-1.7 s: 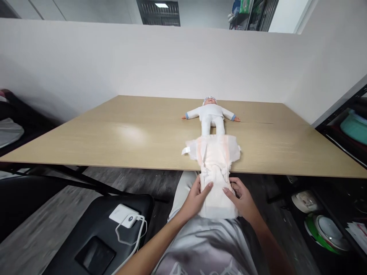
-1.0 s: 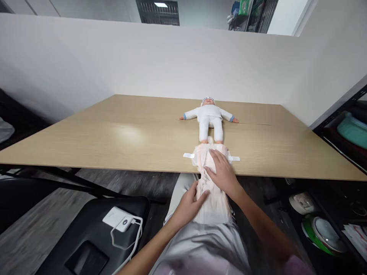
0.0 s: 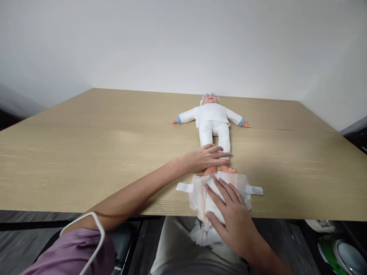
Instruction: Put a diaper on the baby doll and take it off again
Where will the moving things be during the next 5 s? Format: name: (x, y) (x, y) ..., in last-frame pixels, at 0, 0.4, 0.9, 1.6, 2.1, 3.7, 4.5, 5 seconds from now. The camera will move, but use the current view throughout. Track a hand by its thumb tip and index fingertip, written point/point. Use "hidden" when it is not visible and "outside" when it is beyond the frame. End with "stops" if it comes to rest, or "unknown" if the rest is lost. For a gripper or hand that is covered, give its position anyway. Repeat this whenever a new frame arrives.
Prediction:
baby doll in white outfit: (213, 124) (212, 119) (209, 110) (207, 112) (211, 118) (209, 129) stops
white disposable diaper: (215, 208) (217, 206) (212, 166) (209, 147) (211, 148) (211, 137) (212, 140) (212, 142)
left hand: (207, 164)/(230, 166) (225, 157)/(235, 157) (227, 116)/(229, 104) (226, 118)/(227, 106) (207, 148)/(215, 133) (204, 132)/(201, 135) (203, 120)/(199, 130) (211, 116)/(210, 117)
right hand: (209, 212)/(205, 188) (211, 203)/(204, 181) (204, 151)/(200, 141) (211, 134)/(212, 136) unknown

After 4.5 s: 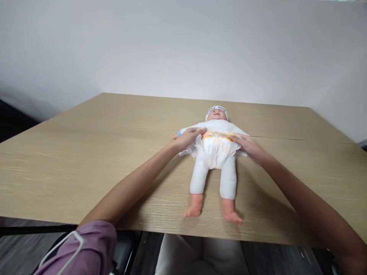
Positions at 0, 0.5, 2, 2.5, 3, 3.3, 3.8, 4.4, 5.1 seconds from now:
left hand: (209, 130)/(204, 139) (217, 126)/(216, 126) (211, 137)/(213, 129) (192, 150)/(186, 148) (196, 134)/(185, 143) (212, 128)/(207, 137) (201, 139)/(198, 136) (213, 167)/(204, 166) (211, 167)/(208, 167)
right hand: (229, 136)/(230, 142) (242, 152)/(245, 152) (231, 153)/(225, 139) (210, 138)/(213, 139) (205, 140)/(212, 141) (206, 136)/(213, 140) (214, 138)/(215, 138) (221, 168)/(225, 171) (218, 173)/(219, 171)

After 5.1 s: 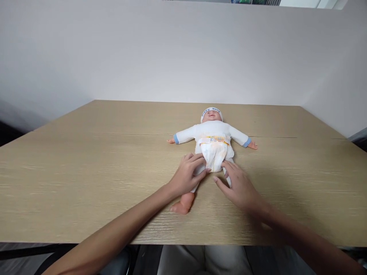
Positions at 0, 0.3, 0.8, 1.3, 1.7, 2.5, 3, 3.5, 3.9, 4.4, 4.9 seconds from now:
baby doll in white outfit: (213, 144) (213, 144) (213, 144) (213, 144) (213, 144) (213, 144) (213, 144) (213, 144) (213, 146) (222, 154) outside
white disposable diaper: (214, 154) (213, 155) (213, 157) (213, 157) (213, 157) (213, 157) (213, 157) (215, 156) (214, 156) (227, 168) outside
left hand: (210, 169)/(207, 170) (209, 169)/(200, 162) (209, 169)/(204, 165) (210, 164)/(208, 162) (208, 160)/(206, 164) (210, 164)/(205, 168) (209, 163)/(209, 164) (196, 151)/(196, 158) (194, 137)/(191, 129) (198, 145)/(190, 136) outside
right hand: (217, 176)/(218, 173) (218, 171)/(223, 165) (221, 168)/(224, 166) (220, 168)/(222, 170) (220, 166)/(223, 170) (219, 168)/(222, 174) (222, 167)/(227, 176) (237, 153)/(237, 158) (232, 139)/(235, 128) (241, 140)/(239, 138) outside/(269, 243)

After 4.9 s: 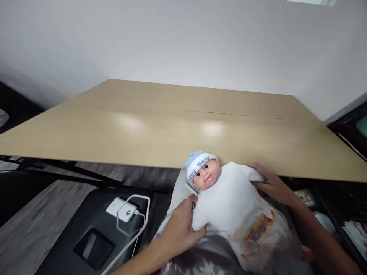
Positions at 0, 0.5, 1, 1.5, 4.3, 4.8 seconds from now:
baby doll in white outfit: (249, 216) (223, 224) (218, 230) (217, 225) (212, 229) (212, 227)
white disposable diaper: (264, 238) (237, 230) (234, 236) (233, 233) hidden hidden
left hand: (199, 224)/(199, 207) (192, 238)/(186, 224) (231, 232)/(226, 218) (230, 226)/(229, 218) (255, 265)/(255, 243) (255, 265)/(252, 242)
right hand: (249, 180)/(241, 167) (225, 197)/(219, 190) (232, 205)/(231, 208) (229, 198)/(225, 195) unknown

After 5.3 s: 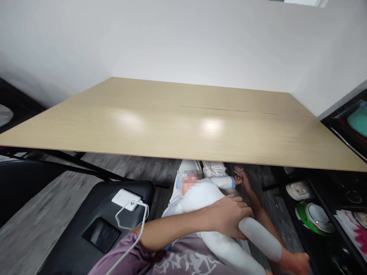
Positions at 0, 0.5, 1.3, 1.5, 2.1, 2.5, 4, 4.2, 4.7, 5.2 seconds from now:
baby doll in white outfit: (210, 212) (210, 212) (219, 231) (234, 225) (226, 169) (219, 158) (213, 105) stops
left hand: (249, 240)/(251, 221) (249, 241)/(251, 220) (188, 261)/(184, 251) (188, 207)/(174, 194) (200, 154)/(196, 142) (191, 148)/(187, 139) (187, 106)/(186, 100) (186, 108)/(185, 102) (185, 111)/(182, 105) (184, 112)/(182, 105)
right hand: (231, 169)/(231, 165) (226, 189)/(223, 179) (220, 197)/(222, 186) (246, 190)/(246, 181) (250, 151)/(252, 147) (249, 150)/(249, 146) (236, 110)/(238, 104) (237, 113)/(242, 105) (236, 116)/(240, 111) (237, 115)/(241, 111)

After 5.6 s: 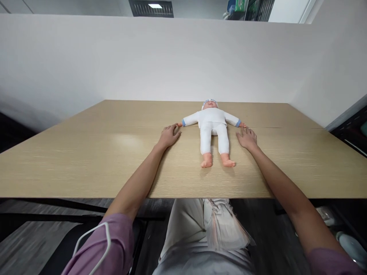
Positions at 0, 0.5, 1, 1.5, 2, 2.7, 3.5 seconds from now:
white disposable diaper: (222, 222) (222, 222) (222, 222) (223, 217) (226, 227) (224, 210) (219, 200)
left hand: (180, 132)/(178, 125) (180, 132)/(177, 124) (184, 133)/(180, 123) (213, 224)/(210, 228) (229, 229)/(220, 221) (218, 224)/(212, 212) (202, 178)/(204, 171)
right hand: (237, 132)/(242, 126) (237, 132)/(243, 126) (238, 131)/(241, 123) (241, 220)/(238, 215) (233, 223)/(229, 212) (231, 225)/(236, 208) (211, 187)/(209, 170)

